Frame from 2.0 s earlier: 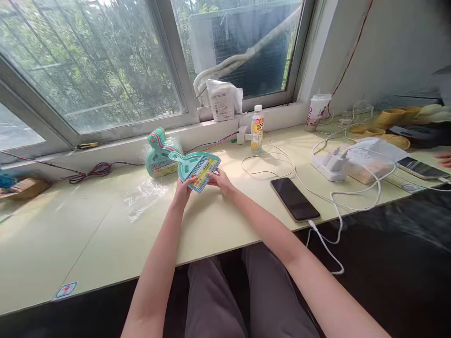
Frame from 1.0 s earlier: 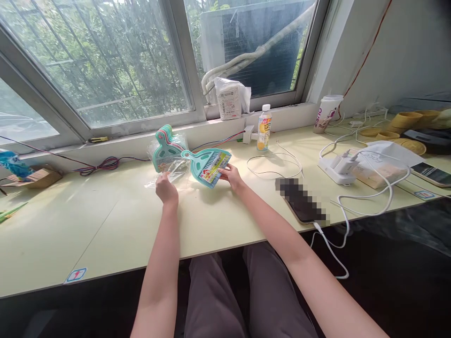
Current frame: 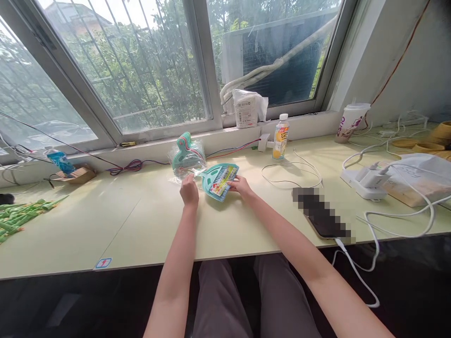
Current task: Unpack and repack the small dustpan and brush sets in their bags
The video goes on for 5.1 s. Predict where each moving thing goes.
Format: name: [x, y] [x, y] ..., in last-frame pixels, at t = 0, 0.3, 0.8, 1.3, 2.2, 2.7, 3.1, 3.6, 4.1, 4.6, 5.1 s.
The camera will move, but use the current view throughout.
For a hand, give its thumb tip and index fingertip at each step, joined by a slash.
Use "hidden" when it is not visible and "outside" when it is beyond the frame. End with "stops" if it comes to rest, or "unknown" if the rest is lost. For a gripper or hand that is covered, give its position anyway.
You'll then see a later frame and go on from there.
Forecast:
teal dustpan: [219, 179] [221, 173] [224, 168] [230, 164] [219, 172] [222, 172] [222, 171] [208, 183] [209, 181] stops
small teal hand brush: [216, 177] [218, 172] [222, 166] [228, 162] [216, 169] [219, 169] [219, 167] [204, 181] [205, 180] stops
colorful label card: [224, 183] [225, 178] [230, 172] [234, 169] [224, 178] [226, 175] [228, 175] [221, 181] stops
clear plastic bag: [190, 169] [199, 163] [211, 158] [223, 157] [206, 165] [209, 166] [211, 166] [197, 180] [200, 180] [200, 178] [204, 178]
left hand: [191, 182]/[194, 173] [203, 175]/[194, 165] [216, 176]/[218, 171] [216, 174]/[224, 172] [215, 177]/[214, 176] [216, 180]/[221, 174] [218, 183]/[225, 174] [215, 181]/[218, 167] stops
right hand: [226, 182]/[227, 178] [227, 178]/[229, 174] [229, 174]/[233, 171] [234, 171]/[238, 169] [224, 178]/[228, 174] [224, 178]/[228, 174] [226, 177]/[229, 173] [217, 185]/[218, 177] [218, 183]/[220, 177] stops

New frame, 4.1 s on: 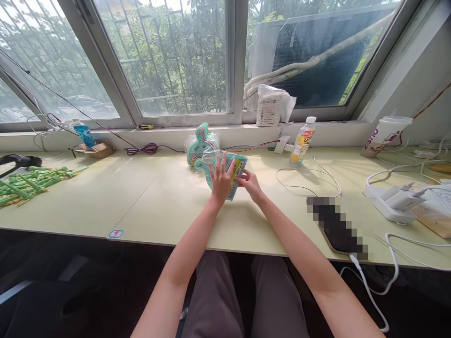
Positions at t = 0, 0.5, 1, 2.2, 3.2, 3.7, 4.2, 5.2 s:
teal dustpan: [224, 174] [224, 173] [226, 172] [244, 158] [236, 169] [238, 167] [245, 164] [193, 157]
small teal hand brush: [221, 172] [221, 171] [224, 170] [243, 157] [235, 165] [237, 164] [245, 162] [193, 156]
colorful label card: [236, 177] [236, 176] [237, 175] [248, 166] [239, 175] [241, 174] [245, 172] [194, 164]
clear plastic bag: [218, 170] [219, 169] [222, 169] [243, 157] [235, 168] [238, 167] [245, 164] [193, 157]
left hand: [229, 174]/[235, 161] [231, 174]/[236, 160] [230, 174]/[236, 160] [237, 168]/[235, 164] [230, 179]/[230, 175] [234, 184]/[233, 177] [231, 173]/[234, 170] [184, 167]/[184, 167]
right hand: [234, 177]/[235, 171] [233, 177]/[234, 171] [234, 175]/[235, 171] [249, 168]/[252, 165] [254, 167]/[254, 169] [257, 169]/[255, 171] [257, 172]/[257, 163] [211, 165]/[208, 159]

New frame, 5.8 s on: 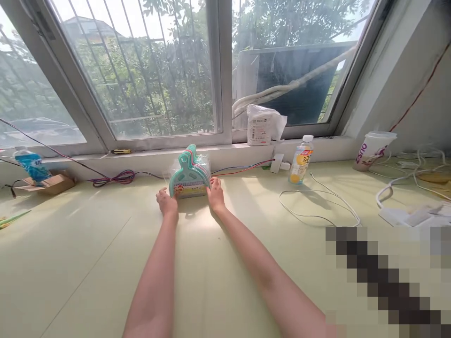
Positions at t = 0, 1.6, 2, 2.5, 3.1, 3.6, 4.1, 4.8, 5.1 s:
teal dustpan: [188, 179] [195, 182] [195, 182] [195, 182] [195, 182] [195, 182] [192, 181] [232, 191] [257, 194]
small teal hand brush: [188, 177] [194, 180] [194, 180] [194, 180] [194, 180] [194, 180] [192, 179] [228, 187] [253, 191]
colorful label card: [190, 190] [196, 191] [196, 191] [196, 191] [196, 191] [196, 191] [193, 192] [231, 201] [259, 202]
clear plastic bag: [188, 179] [195, 182] [195, 182] [195, 182] [195, 182] [195, 182] [191, 181] [224, 188] [248, 191]
right hand: [208, 187]/[209, 181] [225, 218]/[219, 219] [225, 219]/[218, 219] [225, 219]/[218, 219] [224, 219]/[217, 220] [223, 221]/[216, 223] [222, 220]/[215, 222] [231, 209]/[228, 214] [259, 198]/[255, 201]

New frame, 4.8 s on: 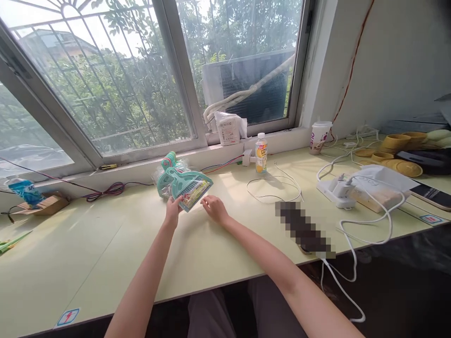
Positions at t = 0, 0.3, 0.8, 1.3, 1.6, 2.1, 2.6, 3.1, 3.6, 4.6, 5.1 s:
teal dustpan: [190, 186] [210, 185] [211, 189] [211, 195] [212, 197] [216, 192] [212, 201] [223, 205] [215, 206] [206, 209] [216, 204]
small teal hand brush: [188, 184] [207, 184] [209, 189] [210, 196] [209, 197] [213, 193] [210, 203] [219, 208] [229, 208] [245, 209] [238, 209]
colorful label card: [195, 193] [216, 191] [218, 194] [219, 198] [220, 198] [223, 195] [259, 185] [269, 194] stops
clear plastic bag: [189, 185] [208, 185] [209, 188] [203, 192] [181, 192] [153, 220] stops
left hand: [184, 195]/[180, 192] [206, 194]/[204, 189] [210, 201]/[208, 193] [189, 194]/[193, 195] [164, 207]/[170, 203] [189, 196]/[187, 192] [198, 196]/[199, 194] [211, 198]/[215, 199] [202, 201]/[204, 206] [182, 205]/[186, 208] [203, 208]/[204, 214]
right hand: [203, 200]/[201, 205] [223, 189]/[222, 192] [221, 191]/[225, 188] [220, 195]/[224, 191] [221, 195]/[225, 191] [225, 193]/[229, 190] [255, 181]/[244, 189] [220, 195]/[220, 197] unknown

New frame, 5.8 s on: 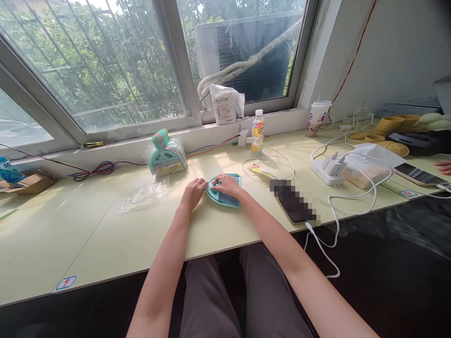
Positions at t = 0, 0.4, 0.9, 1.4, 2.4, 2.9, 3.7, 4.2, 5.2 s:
teal dustpan: [223, 190] [225, 190] [223, 187] [214, 179] [206, 179] [200, 175] [206, 173] [202, 180] [206, 176]
small teal hand brush: [224, 190] [225, 191] [221, 187] [214, 179] [203, 178] [196, 174] [202, 172] [199, 179] [202, 175]
colorful label card: [262, 173] [262, 173] [262, 173] [262, 173] [209, 178] [205, 178] [212, 174] [208, 181] [209, 179]
clear plastic bag: [144, 196] [144, 196] [144, 196] [144, 196] [144, 196] [144, 196] [140, 198] [150, 193] [180, 166]
left hand: [204, 189]/[208, 186] [204, 189]/[207, 191] [202, 182]/[203, 173] [209, 180]/[208, 177] [198, 176]/[200, 178] [197, 182]/[194, 177] [168, 182]/[167, 177] [169, 192]/[171, 189] [187, 186]/[195, 174]
right hand: [213, 188]/[214, 186] [213, 188]/[214, 186] [214, 181]/[215, 179] [241, 168]/[238, 161] [209, 182]/[201, 182] [210, 181]/[209, 170] [216, 177]/[215, 172] [212, 181]/[212, 177] [213, 179]/[214, 174]

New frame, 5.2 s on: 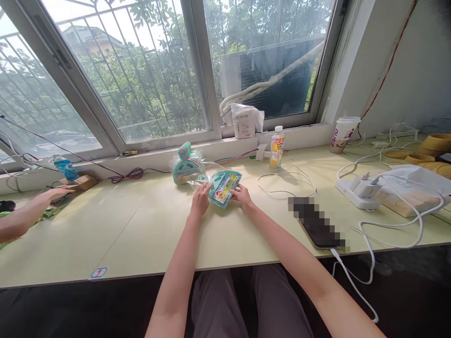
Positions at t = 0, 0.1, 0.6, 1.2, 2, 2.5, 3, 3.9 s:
teal dustpan: [223, 187] [225, 185] [222, 182] [226, 177] [229, 173] [232, 175] stops
small teal hand brush: [221, 185] [222, 183] [219, 180] [224, 176] [228, 171] [231, 175] stops
colorful label card: [227, 190] [229, 188] [226, 187] [229, 183] [234, 181] [236, 187] [236, 188] [238, 183]
clear plastic bag: [202, 176] [203, 175] [206, 172] [215, 169] [226, 168] [231, 172] stops
left hand: [206, 195]/[214, 183] [208, 193]/[214, 181] [207, 183]/[210, 181] [214, 182]/[219, 179] [227, 190]/[222, 181] [229, 193]/[223, 180] [231, 194]/[226, 178] [220, 184]/[208, 175]
right hand: [230, 190]/[232, 185] [231, 189]/[232, 185] [228, 187]/[231, 184] [231, 186]/[235, 182] [234, 183]/[238, 181] [242, 180]/[241, 181] [245, 177]/[242, 182] [236, 183]/[242, 180]

